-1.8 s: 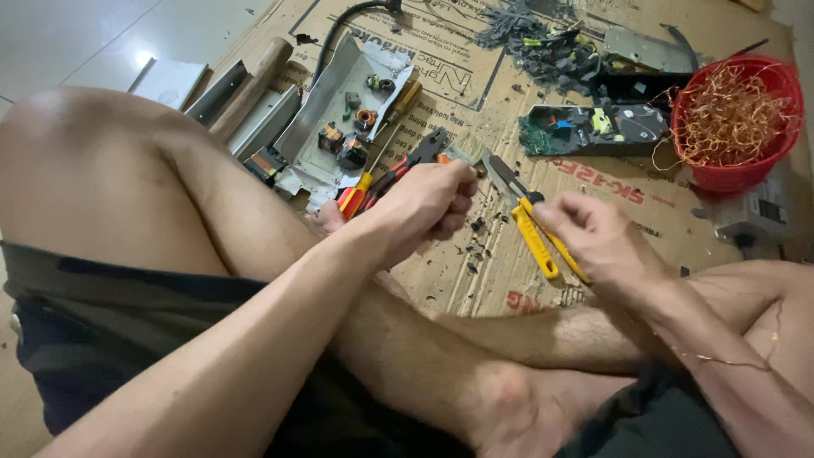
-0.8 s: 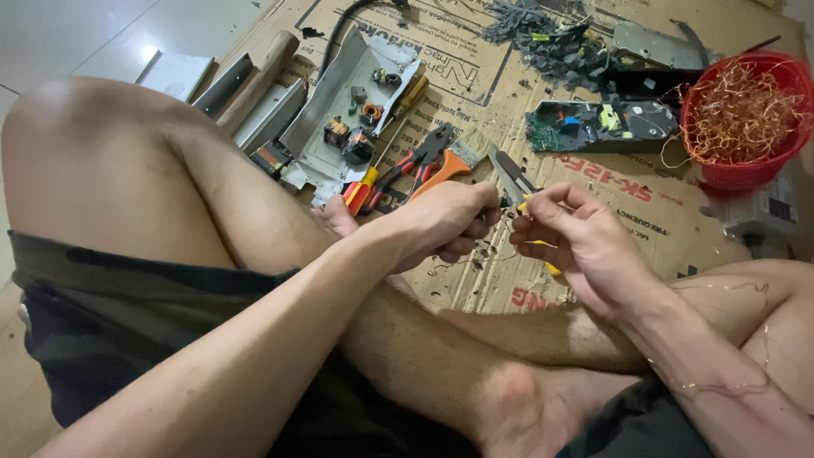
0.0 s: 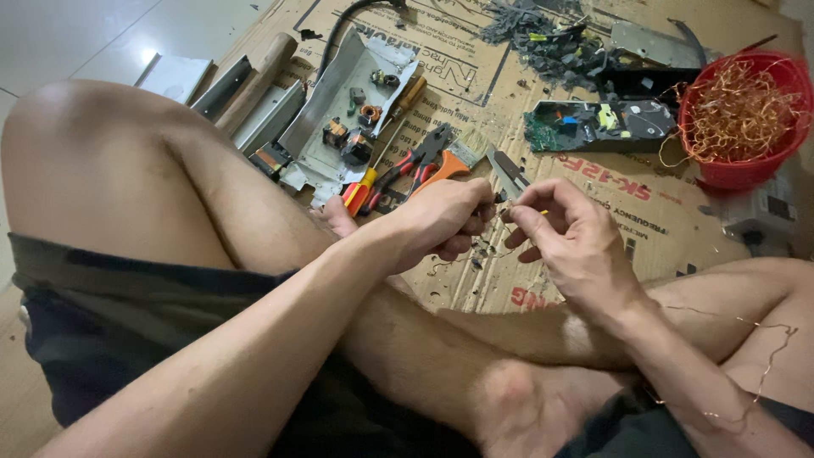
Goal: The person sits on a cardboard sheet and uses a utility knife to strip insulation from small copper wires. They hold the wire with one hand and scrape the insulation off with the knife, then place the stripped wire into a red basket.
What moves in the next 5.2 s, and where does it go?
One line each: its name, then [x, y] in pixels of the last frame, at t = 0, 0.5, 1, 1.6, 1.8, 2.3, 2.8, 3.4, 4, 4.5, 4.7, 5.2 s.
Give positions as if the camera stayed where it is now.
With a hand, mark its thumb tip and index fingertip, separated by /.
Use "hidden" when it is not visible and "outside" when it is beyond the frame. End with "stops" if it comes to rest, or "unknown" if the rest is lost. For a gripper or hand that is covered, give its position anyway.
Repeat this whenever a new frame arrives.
long thin copper wire: [759, 388] [785, 391] [710, 368] [778, 408] [774, 400] [727, 416] [779, 389] [778, 397] [767, 395] [745, 388] [762, 395] [742, 385]
left hand: [495, 202]/[487, 215] [492, 200]/[486, 216] [498, 208]/[490, 226] [501, 212]/[491, 230] [494, 217]/[485, 246] [474, 181]/[474, 207] [493, 186]/[486, 201] [487, 204]/[476, 235] [483, 194]/[476, 213] [494, 213]/[495, 241] [493, 209]/[493, 231] [477, 186]/[480, 212]
right hand: [520, 212]/[518, 207] [511, 219]/[512, 210] [540, 193]/[533, 205] [516, 206]/[513, 231] [507, 222]/[519, 247] [500, 218]/[487, 239] [508, 196]/[511, 233] [515, 205]/[521, 221] [508, 207]/[504, 228] [508, 215]/[500, 222] [523, 185]/[513, 186] [506, 226]/[498, 247]

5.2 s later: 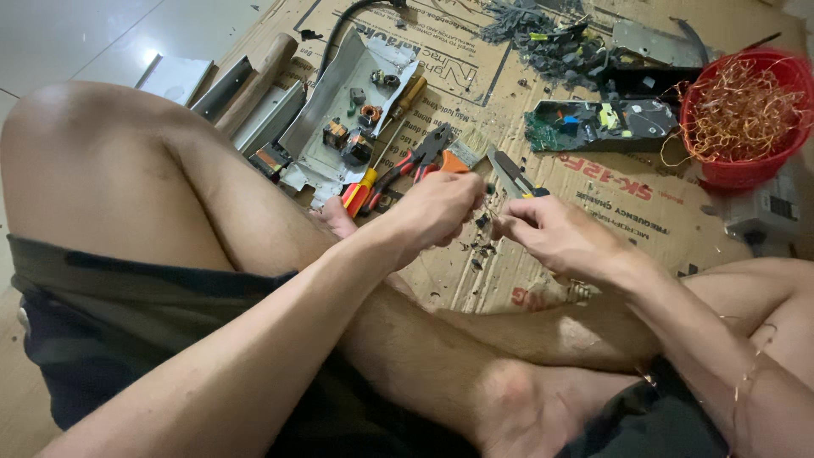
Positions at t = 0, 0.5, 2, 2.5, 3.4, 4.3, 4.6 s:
long thin copper wire: [743, 384] [772, 394] [733, 402] [762, 411] [791, 340] [791, 390] [791, 408]
left hand: [476, 184]/[479, 210] [470, 195]/[462, 226] [463, 183]/[466, 210] [462, 180]/[471, 207] [491, 203]/[485, 211] stops
right hand: [506, 225]/[498, 246] [496, 205]/[494, 229] [482, 208]/[480, 202] [505, 191]/[495, 205] [504, 214]/[492, 206] [500, 214]/[488, 222] [501, 200]/[492, 198]

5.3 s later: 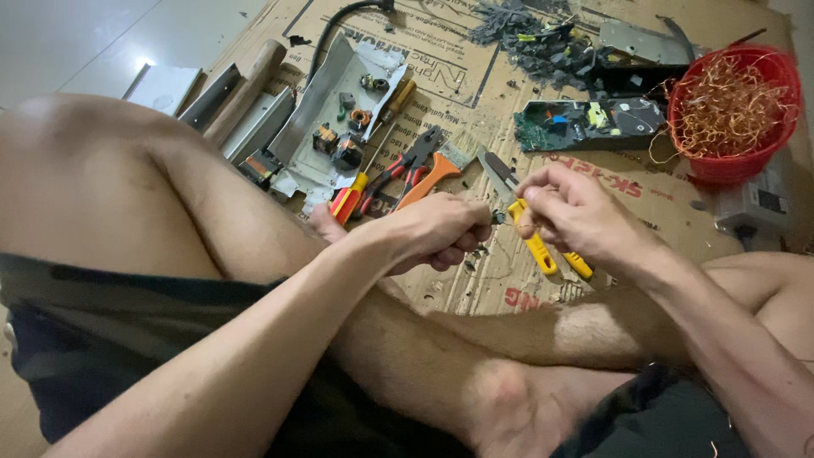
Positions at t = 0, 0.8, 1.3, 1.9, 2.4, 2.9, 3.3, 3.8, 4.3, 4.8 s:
small green ring core: [497, 218] [493, 208] [490, 202] hidden hidden hidden [481, 300] stops
long thin copper wire: [527, 225] [511, 221] [572, 256] [663, 309] [729, 389] [681, 316] [682, 312] [693, 317] [613, 356] [678, 347]
left hand: [494, 222]/[482, 237] [488, 226]/[483, 246] [477, 208]/[478, 226] [475, 205]/[474, 210] [458, 185]/[471, 215] [475, 204]/[464, 196] [471, 208]/[482, 228] [471, 217]/[479, 230] [389, 134]/[396, 136] [374, 70]/[394, 98]
right hand: [523, 190]/[514, 194] [501, 224]/[515, 229] [494, 214]/[517, 237] [470, 198]/[475, 221] [483, 200]/[477, 214] [494, 214]/[492, 222] [513, 214]/[500, 217] [504, 213]/[500, 212] [542, 209]/[551, 232] [499, 220]/[514, 189]

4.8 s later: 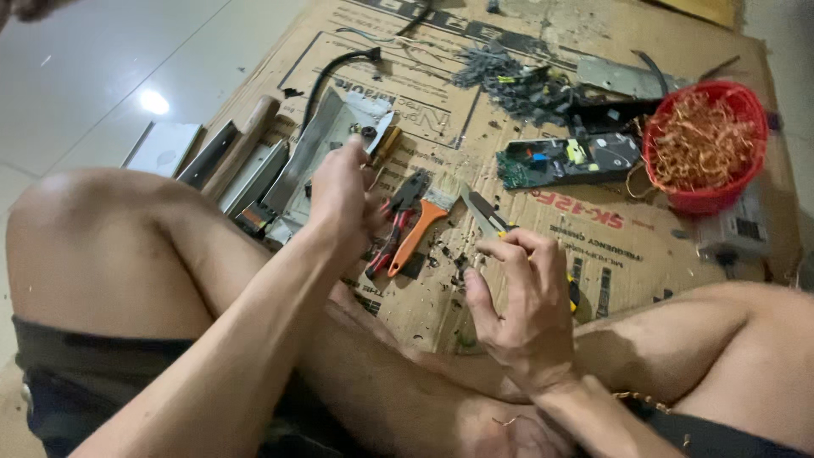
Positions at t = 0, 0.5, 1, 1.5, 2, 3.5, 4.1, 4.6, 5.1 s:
long thin copper wire: [636, 398] [599, 341] [606, 339] [561, 325] [433, 306] [368, 246] [374, 238] [449, 241] [699, 109]
left hand: [352, 140]/[374, 160] [467, 299]/[434, 308] [412, 208]/[390, 259] [452, 260]/[415, 270] [486, 226]/[468, 241] [370, 184]/[375, 213] [342, 183]/[352, 205] [419, 163]/[439, 195] [409, 163]/[408, 171]
right hand: [471, 274]/[485, 244] [514, 218]/[526, 264] [549, 249]/[487, 300] [498, 283]/[493, 291] [521, 198]/[495, 226] [388, 214]/[373, 247] [434, 212]/[425, 236] [448, 241]/[445, 228] [695, 122]/[733, 112]

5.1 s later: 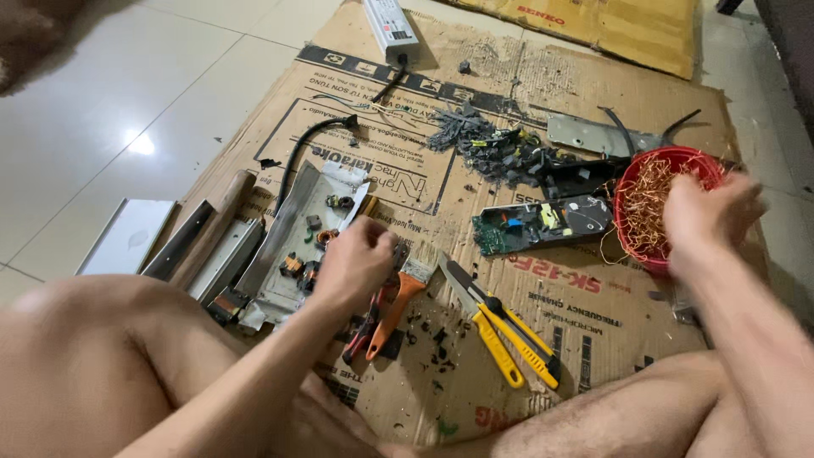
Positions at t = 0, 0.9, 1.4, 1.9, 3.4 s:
red and black pliers: [378, 295] [378, 295] [378, 295] [390, 283] [487, 337]
small dark electronic component: [313, 223] [412, 301] [475, 351] [502, 343] [530, 329]
left hand: [393, 236]/[393, 241] [304, 221]/[313, 215] [465, 352]/[468, 344] [409, 320]/[397, 320] [456, 377]/[449, 362]
right hand: [689, 192]/[728, 183] [482, 315]/[480, 314] [479, 352]/[468, 339] [505, 336]/[498, 333] [535, 332]/[531, 319]

